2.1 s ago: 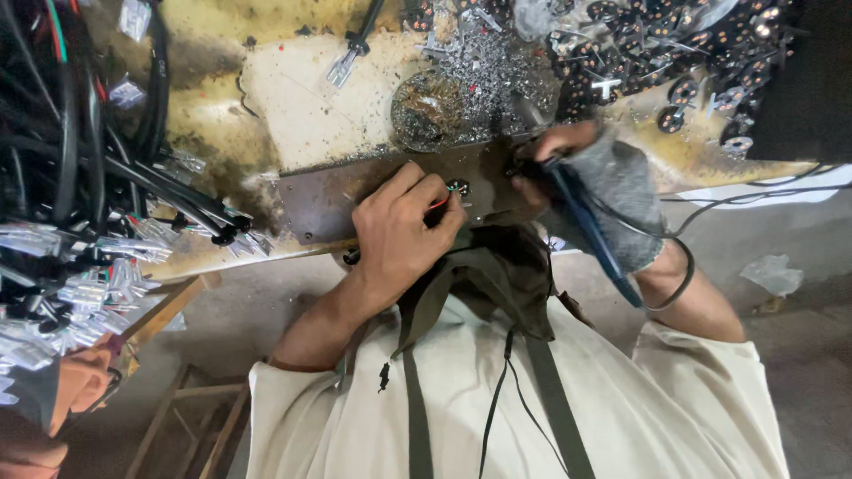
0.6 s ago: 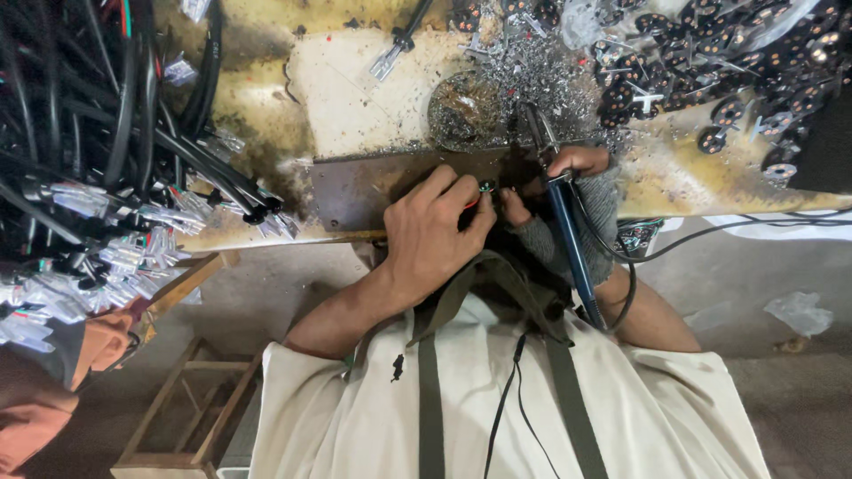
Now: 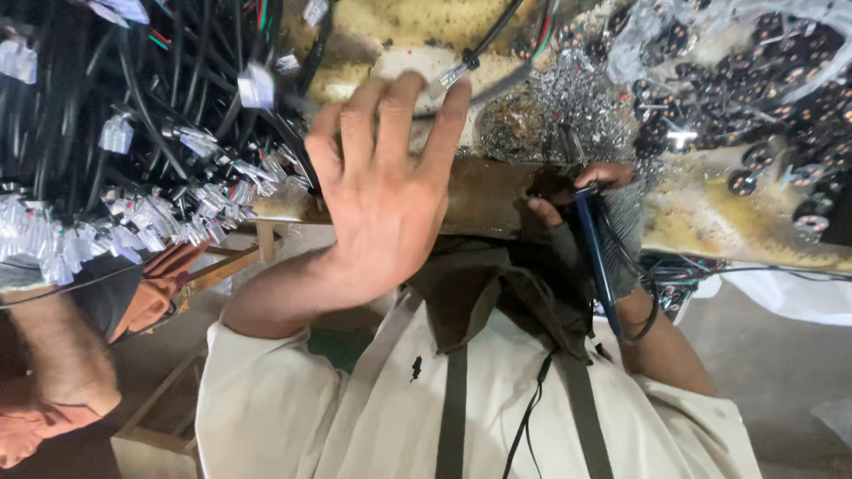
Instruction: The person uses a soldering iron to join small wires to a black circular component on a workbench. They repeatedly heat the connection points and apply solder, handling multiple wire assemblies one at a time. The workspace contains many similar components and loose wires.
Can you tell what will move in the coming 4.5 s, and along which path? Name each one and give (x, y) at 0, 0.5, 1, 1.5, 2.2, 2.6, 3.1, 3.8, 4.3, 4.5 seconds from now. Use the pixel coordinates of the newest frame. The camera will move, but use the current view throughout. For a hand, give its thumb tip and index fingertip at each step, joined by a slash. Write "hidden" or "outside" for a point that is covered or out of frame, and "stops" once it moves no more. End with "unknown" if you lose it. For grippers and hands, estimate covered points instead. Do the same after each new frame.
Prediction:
blue-handled soldering iron: (590, 233) (579, 236) (629, 233) (607, 243) (601, 234) (595, 242) (592, 245) (597, 278) (574, 295) (591, 290)
black cable with red and green wires: hidden (213, 45) (527, 217) (505, 221) (504, 218) (479, 228) (471, 183) (490, 220) (497, 224) (502, 224)
left hand: (432, 147)/(436, 100) (236, 139)/(210, 86) (457, 241)/(481, 223) (521, 222)/(518, 210) (513, 212)/(507, 203) (505, 226)/(503, 210) (493, 167)/(488, 159) (517, 220)/(515, 206) stops
right hand: (538, 198)/(588, 178) (533, 205)/(576, 192) (595, 204)/(622, 193) (556, 212)/(586, 201) (541, 225)/(591, 192) (538, 214)/(537, 213) (539, 216)/(584, 205) (561, 240)/(589, 224) (559, 263)/(574, 268) (562, 262)/(581, 262)

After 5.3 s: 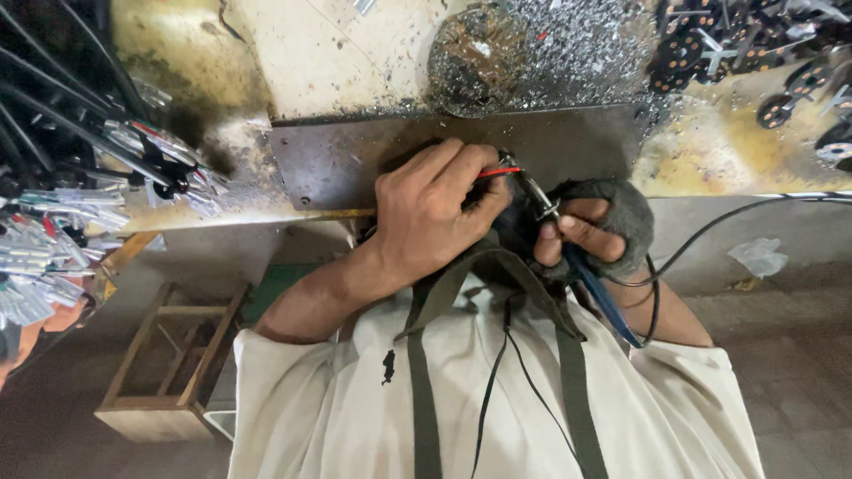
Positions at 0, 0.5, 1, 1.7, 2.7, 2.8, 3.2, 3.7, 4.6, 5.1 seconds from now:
blue-handled soldering iron: (572, 255) (568, 252) (542, 216) (551, 186) (573, 195) (581, 183) (568, 192) (575, 197) (554, 198) (583, 219)
black cable with red and green wires: (477, 186) (467, 183) (462, 172) (444, 170) (478, 160) (480, 163) (457, 165) (439, 105) (456, 177) (460, 180)
left hand: (497, 174)/(493, 158) (494, 175)/(488, 159) (492, 159)/(479, 155) (480, 168)/(467, 147) (489, 173)/(491, 164) (493, 172)/(495, 164) (483, 152)/(475, 147) (467, 88)/(448, 97) (480, 168)/(466, 167) (487, 164)/(466, 171)
right hand: (557, 218)/(580, 221) (550, 214)/(571, 215) (512, 195)/(529, 185) (496, 141)/(517, 128) (520, 145)/(535, 128) (504, 154)/(522, 140) (506, 146)/(538, 145) (506, 162)/(560, 139) (499, 177)/(530, 169) (546, 183)/(568, 183)

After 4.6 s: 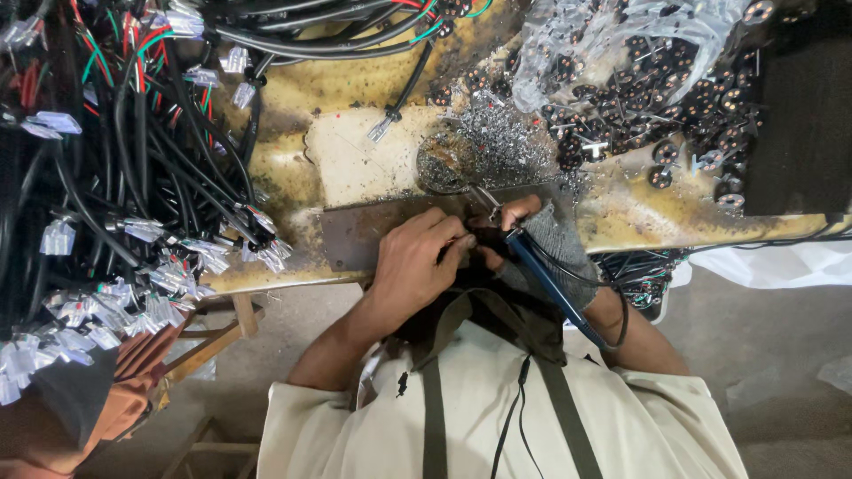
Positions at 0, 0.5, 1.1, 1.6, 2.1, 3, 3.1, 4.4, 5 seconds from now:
blue-handled soldering iron: (532, 263) (566, 285) (547, 300) (570, 291) (577, 292) (573, 295) (578, 295) (562, 258) (587, 232)
right hand: (488, 253)/(508, 242) (531, 260)/(546, 256) (537, 265)/(547, 264) (527, 275)/(539, 268) (537, 266)/(550, 259) (537, 274)/(554, 264) (535, 270)/(546, 264) (556, 209)/(534, 182) (530, 209)/(570, 169)

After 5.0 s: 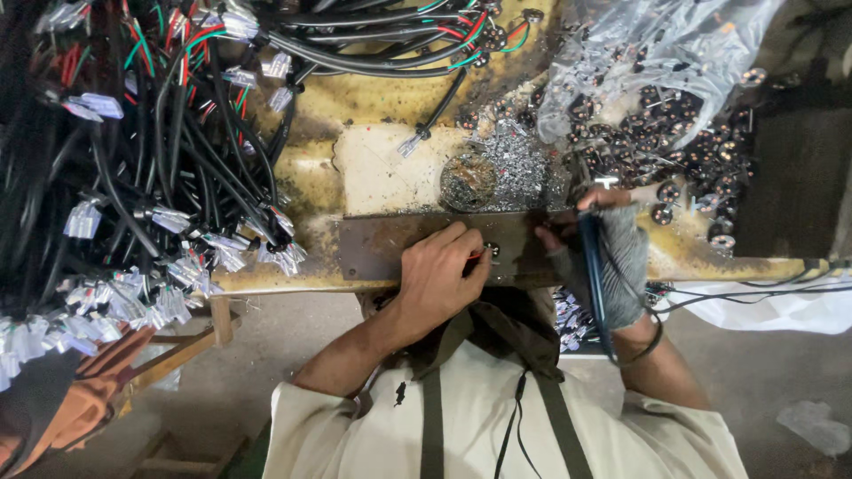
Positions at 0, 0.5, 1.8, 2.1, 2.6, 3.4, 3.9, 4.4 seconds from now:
blue-handled soldering iron: (591, 259) (544, 277) (532, 277) (530, 278) (597, 275) (565, 268) (559, 276) (559, 278)
black cable with red and green wires: (471, 262) (468, 262) (370, 81) stops
black cable with red and green wires: hidden hidden (200, 143) (101, 146) (503, 284) (476, 260) (461, 253) (465, 257)
black circular component: (554, 229) (507, 245) (485, 240) (486, 242) (492, 241) (492, 241) hidden hidden
left hand: (486, 254)/(472, 254) (484, 253)/(468, 254) (245, 192)/(214, 178) (133, 201)/(105, 176) (467, 310)/(466, 306) (488, 260)/(486, 249) (478, 244)/(474, 238) (485, 249)/(477, 242)
right hand: (537, 234)/(579, 200) (500, 253)/(535, 234) (490, 244)/(517, 240) (490, 248)/(516, 243) (559, 242)/(605, 228) (501, 248)/(548, 227) (504, 244)/(541, 230) (504, 247)/(541, 239)

